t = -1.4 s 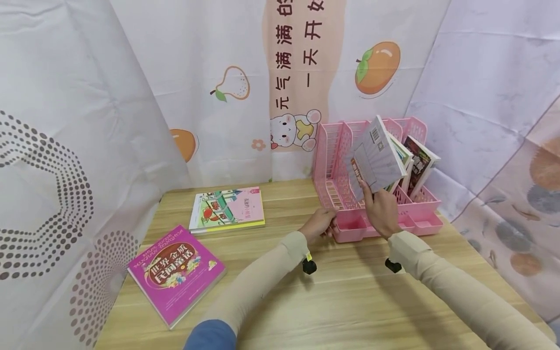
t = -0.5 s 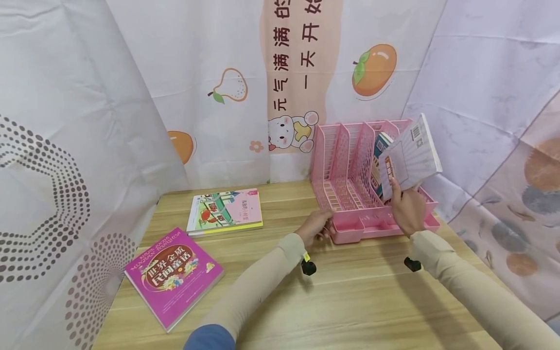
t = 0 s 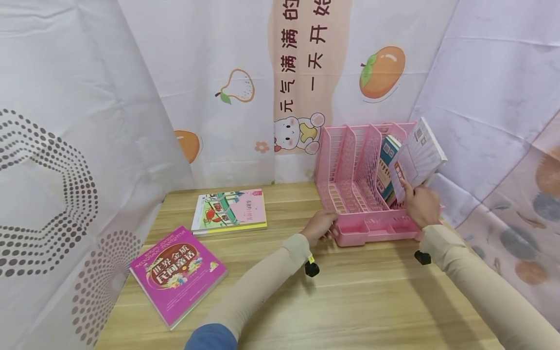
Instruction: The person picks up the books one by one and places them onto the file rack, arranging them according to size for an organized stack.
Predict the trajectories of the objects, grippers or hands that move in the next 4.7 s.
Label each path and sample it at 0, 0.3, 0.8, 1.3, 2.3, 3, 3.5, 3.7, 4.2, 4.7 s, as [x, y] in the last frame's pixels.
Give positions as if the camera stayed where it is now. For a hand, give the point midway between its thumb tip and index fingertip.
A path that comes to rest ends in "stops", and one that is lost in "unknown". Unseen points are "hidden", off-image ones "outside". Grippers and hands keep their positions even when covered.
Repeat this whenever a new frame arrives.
pale gray-white book: [417, 159] [411, 161] [398, 164] [396, 165] [393, 167] stops
left hand: [344, 221] [345, 221] [344, 221] [345, 221] [345, 220] [315, 209] [282, 205] [275, 208] [257, 212] [245, 216]

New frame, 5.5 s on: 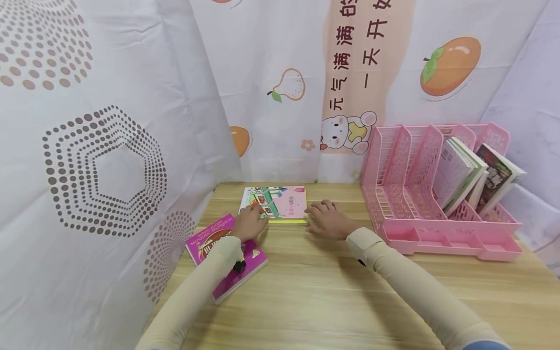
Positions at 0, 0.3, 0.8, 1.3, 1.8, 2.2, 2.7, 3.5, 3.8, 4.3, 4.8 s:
magenta fairy-tale book: [219, 248] [219, 248] [219, 248] [219, 248] [232, 249] [234, 249] [234, 247] [237, 246] [238, 250] [244, 242] [265, 219]
left hand: [270, 215] [260, 218] [249, 230] [243, 244] [217, 267] [212, 266] [202, 258] [209, 263] [210, 268] [215, 253] [228, 241]
right hand: [311, 221] [307, 227] [291, 228] [264, 255] [260, 259] [261, 258] [261, 259] [253, 258] [253, 267] [254, 253] [272, 235]

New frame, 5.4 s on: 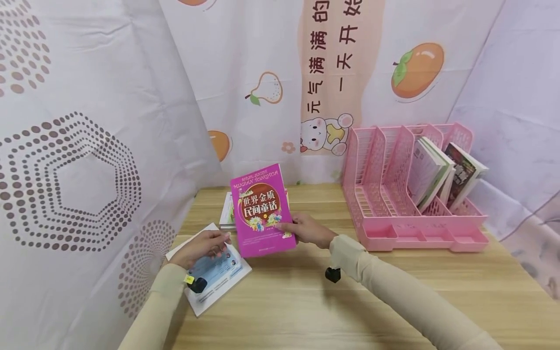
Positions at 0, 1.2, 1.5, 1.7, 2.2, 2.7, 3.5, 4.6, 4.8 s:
magenta fairy-tale book: [263, 211] [303, 192] [311, 191] [316, 189] [327, 184] [342, 181] [365, 174] [408, 166] [416, 165]
left hand: [232, 242] [263, 242] [271, 241] [275, 243] [287, 246] [302, 248] [325, 246] [363, 233] [366, 230]
right hand: [280, 227] [317, 215] [326, 214] [330, 211] [341, 204] [355, 202] [375, 198] [410, 195] [418, 194]

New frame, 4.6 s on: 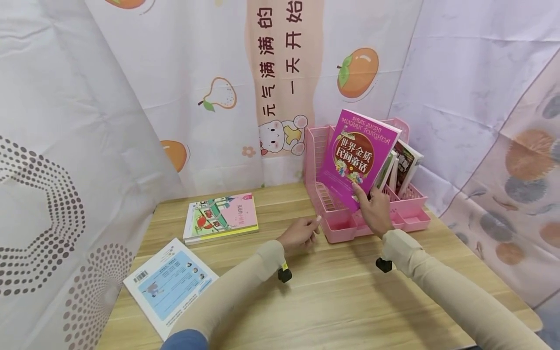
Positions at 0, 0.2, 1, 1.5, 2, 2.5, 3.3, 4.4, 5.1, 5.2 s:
magenta fairy-tale book: [358, 159] [364, 158] [385, 161] [375, 160] [363, 160] [358, 159] [352, 166] stops
left hand: [325, 227] [328, 223] [332, 217] [332, 217] [333, 217] [333, 216] [333, 217] [331, 215] [300, 202] [296, 204]
right hand: [362, 186] [369, 184] [390, 185] [385, 189] [375, 184] [369, 186] [368, 177] [364, 181] [331, 187] [328, 189]

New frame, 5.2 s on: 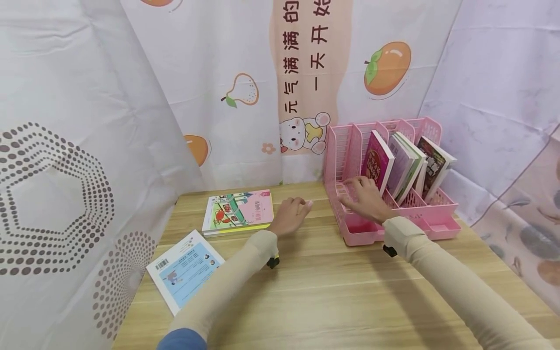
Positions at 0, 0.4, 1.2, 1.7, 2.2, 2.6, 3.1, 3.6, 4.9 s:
left hand: [314, 204] [296, 207] [271, 219] [263, 224] [252, 228] [237, 229] [219, 237] [195, 245] [181, 259]
right hand: [348, 191] [332, 197] [304, 213] [291, 224] [282, 236] [274, 240] [269, 247] [256, 256] [241, 269]

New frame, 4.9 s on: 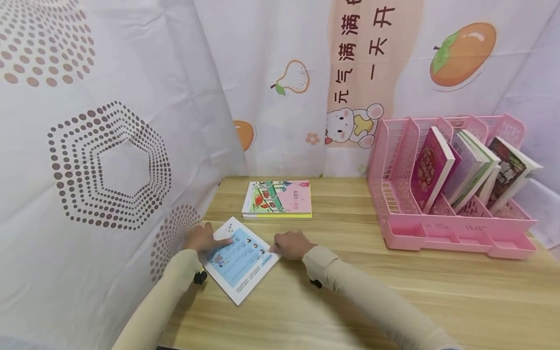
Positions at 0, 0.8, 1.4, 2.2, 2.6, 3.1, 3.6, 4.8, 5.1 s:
white book with blue panel: [240, 259] [244, 266] [269, 237] [277, 243] [284, 223] [296, 211] [313, 202] [352, 191] [365, 188]
left hand: [223, 237] [232, 241] [232, 233] [235, 220] [246, 220] [261, 221] [276, 224] [298, 227] [306, 228]
right hand: [277, 255] [273, 264] [286, 235] [290, 243] [301, 229] [312, 218] [326, 212] [359, 204] [369, 201]

